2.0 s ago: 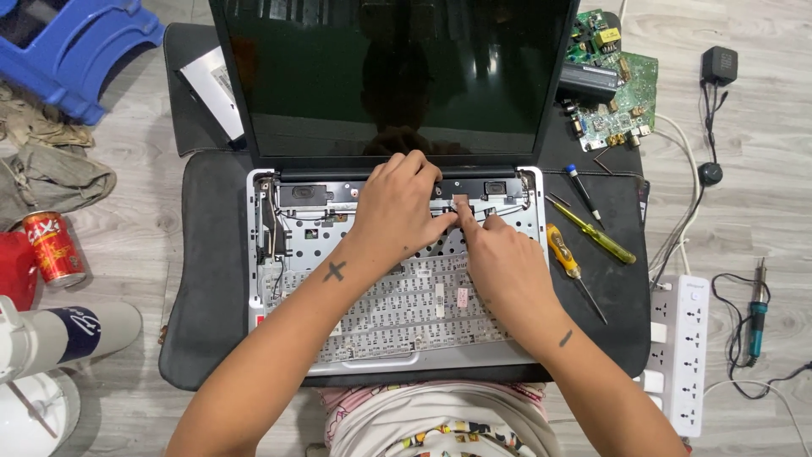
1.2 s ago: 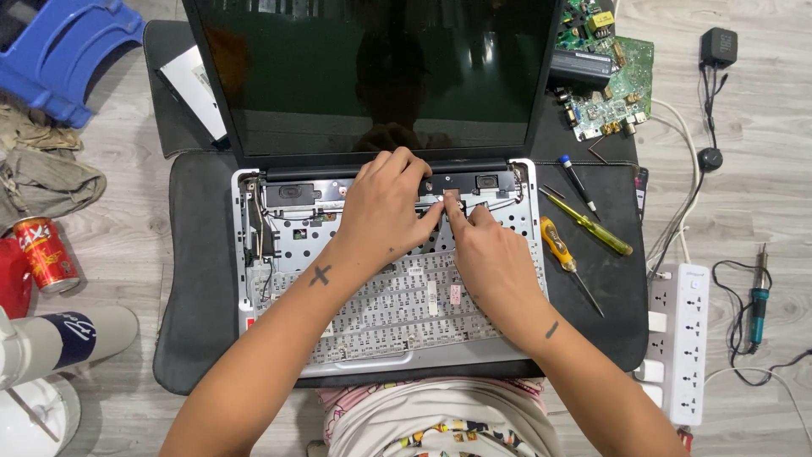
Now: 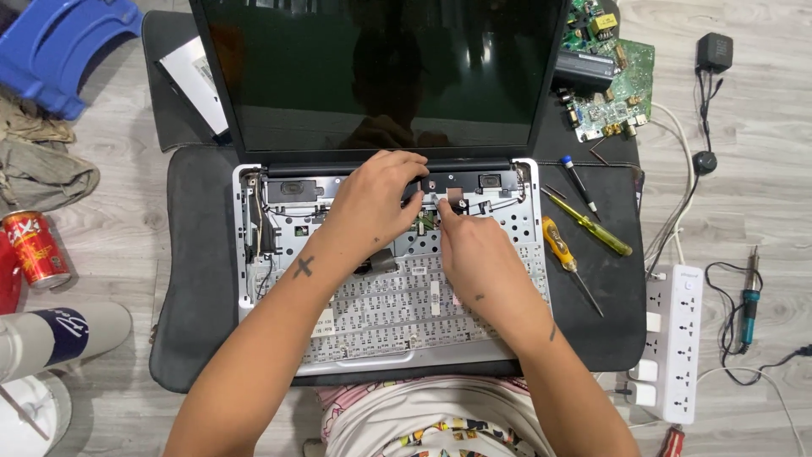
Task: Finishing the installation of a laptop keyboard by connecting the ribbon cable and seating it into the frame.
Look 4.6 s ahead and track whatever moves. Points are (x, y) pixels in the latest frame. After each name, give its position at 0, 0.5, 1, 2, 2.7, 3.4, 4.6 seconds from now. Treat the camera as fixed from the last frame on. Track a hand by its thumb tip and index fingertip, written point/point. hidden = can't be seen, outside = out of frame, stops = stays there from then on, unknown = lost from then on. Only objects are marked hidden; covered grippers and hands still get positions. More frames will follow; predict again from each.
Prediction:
left hand: (419, 194)/(424, 171) (417, 191)/(424, 172) (417, 190)/(423, 169) (407, 187)/(420, 167) (407, 189)/(421, 168) (390, 182)/(420, 170) (396, 207)/(395, 206)
right hand: (448, 229)/(440, 210) (443, 227)/(438, 205) (438, 227)/(435, 206) (441, 226)/(434, 208) (437, 224)/(430, 208) (414, 235)/(428, 212) (485, 227)/(467, 202)

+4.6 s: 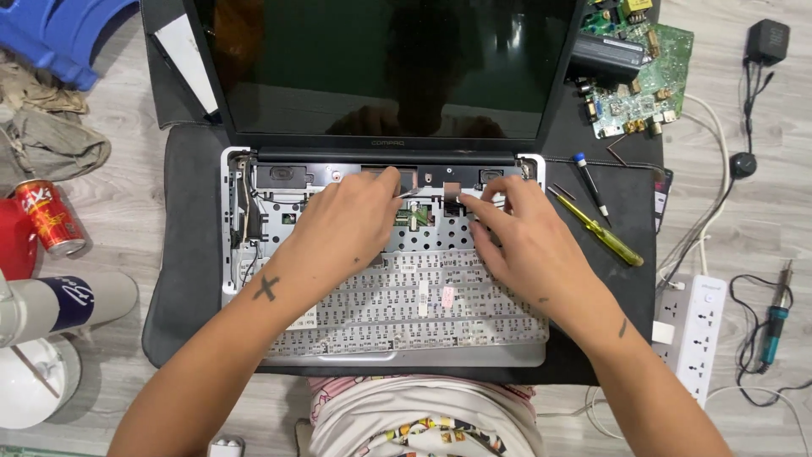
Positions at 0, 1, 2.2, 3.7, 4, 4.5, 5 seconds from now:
left hand: (386, 200)/(388, 199) (390, 183)/(377, 186) (386, 179)/(378, 184) (379, 185)/(382, 183) (381, 186)/(393, 190) (392, 184)/(396, 193) (410, 193)/(403, 190)
right hand: (480, 227)/(463, 199) (445, 216)/(431, 183) (448, 202)/(436, 184) (448, 201)/(436, 182) (449, 202)/(434, 182) (449, 202)/(433, 182) (751, 190)/(725, 171)

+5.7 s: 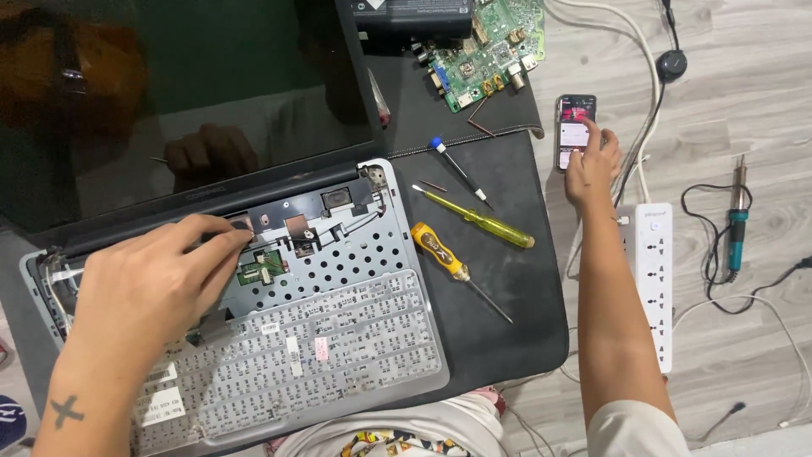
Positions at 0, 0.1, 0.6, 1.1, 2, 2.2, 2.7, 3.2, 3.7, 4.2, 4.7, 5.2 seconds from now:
thin metal pry tool: (152, 254) (152, 254) (155, 256) (155, 257) (151, 255) (149, 254) (154, 246) (170, 244) (173, 241) (106, 263) (382, 313) hidden
left hand: (238, 251)/(238, 240) (239, 249)/(237, 240) (239, 248)/(235, 242) (238, 251)/(235, 242) (236, 247)/(234, 241) (233, 249)/(232, 240) (229, 242)/(236, 229) (239, 230)/(231, 237) (225, 227)/(231, 237) (202, 246)/(195, 236) (345, 314)/(348, 304) (315, 214)/(298, 205)
right hand: (579, 157)/(582, 124) (579, 157)/(582, 123) (575, 155)/(577, 127) (579, 155)/(586, 127) (560, 164)/(561, 129) (567, 163)/(580, 131) (592, 126)/(629, 99) (657, 129)/(656, 167) (386, 295)/(365, 261) (387, 294)/(369, 263) (415, 315)/(411, 303) (654, 301)/(641, 279)

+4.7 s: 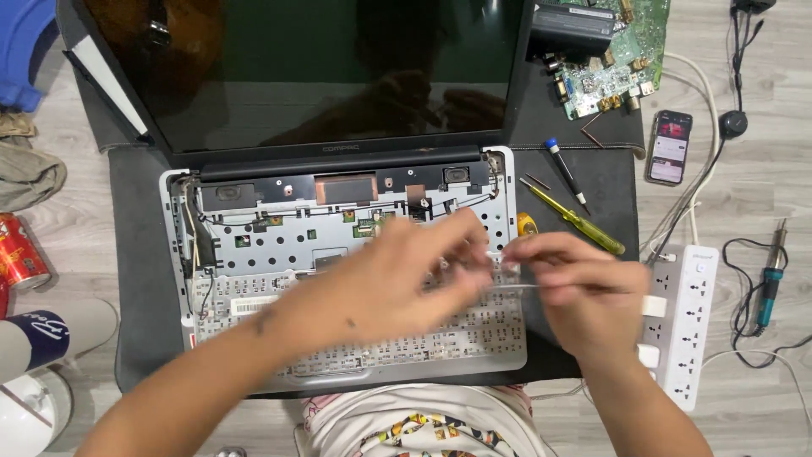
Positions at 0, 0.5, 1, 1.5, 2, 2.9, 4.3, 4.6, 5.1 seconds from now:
thin metal pry tool: (514, 287) hidden hidden hidden (578, 251) hidden hidden hidden (562, 256)
left hand: (484, 281)/(479, 274) (422, 196)/(409, 185) (399, 175)/(396, 198) (395, 171)/(411, 198) (416, 180)/(416, 179) (424, 192)/(422, 176) (424, 277)/(424, 273) (412, 289)/(418, 288) (440, 291)/(445, 286)
right hand: (544, 294)/(542, 283) (762, 318)/(745, 299) (655, 281)/(643, 279) (537, 259)/(525, 245) (464, 241)/(461, 214) (511, 225)/(499, 202) (439, 268)/(432, 273) (429, 286)/(418, 289) (459, 302)/(454, 290)

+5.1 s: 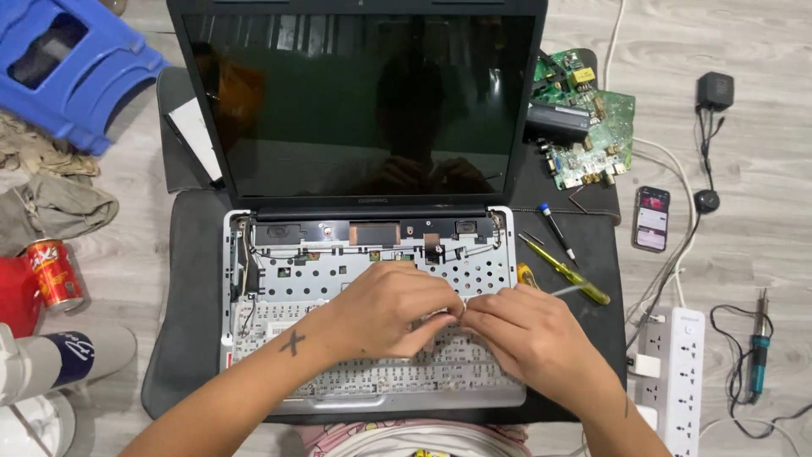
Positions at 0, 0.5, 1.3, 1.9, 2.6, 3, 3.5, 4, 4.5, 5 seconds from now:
thin metal pry tool: (548, 294) (537, 290) (521, 283) (507, 263) (504, 265) (508, 260) (519, 239) (512, 239) (513, 228) (509, 245)
left hand: (450, 320)/(455, 316) (472, 272)/(472, 274) (434, 247)/(435, 229) (442, 235)/(433, 223) (437, 225)/(431, 225) (440, 229)/(432, 221) (435, 226)/(430, 225) (440, 233)/(432, 225) (429, 231)/(431, 227) (435, 235)/(428, 224)
right hand: (466, 329)/(462, 319) (515, 310)/(492, 284) (484, 265)/(481, 264) (479, 248)/(473, 249) (478, 243)/(471, 243) (476, 243)/(469, 241) (477, 235)/(473, 230) (466, 231)/(468, 230) (459, 232)/(468, 229) (461, 237)/(467, 236)

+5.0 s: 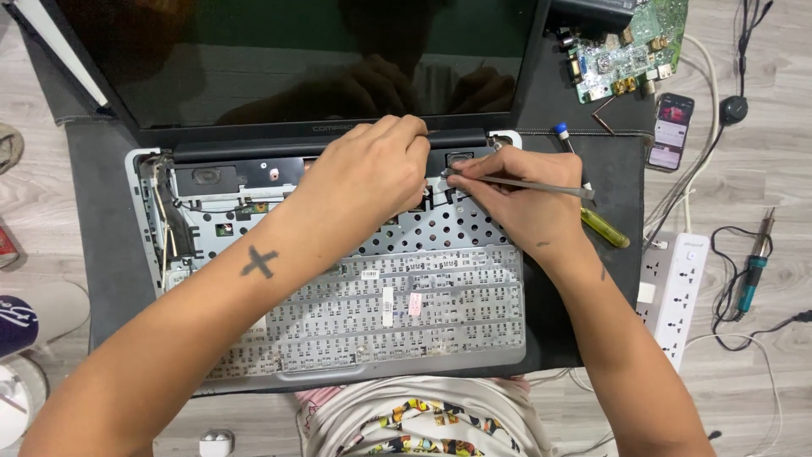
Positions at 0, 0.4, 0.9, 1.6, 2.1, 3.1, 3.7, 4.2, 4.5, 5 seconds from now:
thin metal pry tool: (518, 183) (508, 211) (503, 217) (496, 216) (489, 229) (497, 238) (492, 235) (478, 248) (470, 245) (468, 246)
left hand: (420, 169)/(411, 155) (418, 163)/(412, 154) (422, 155)/(414, 158) (394, 172)/(396, 156) (381, 182)/(400, 157) (398, 180)/(400, 157) (412, 167)/(412, 160) (385, 176)/(389, 162) (386, 177)/(393, 158) (387, 175)/(385, 160)
right hand: (454, 172)/(463, 172) (453, 176)/(457, 184) (450, 181)/(456, 193) (448, 183)/(451, 190) (448, 195)/(453, 204) (460, 205)/(459, 212) (458, 205)/(456, 212) (436, 201)/(441, 209) (428, 193)/(436, 201) (420, 194)/(429, 205)

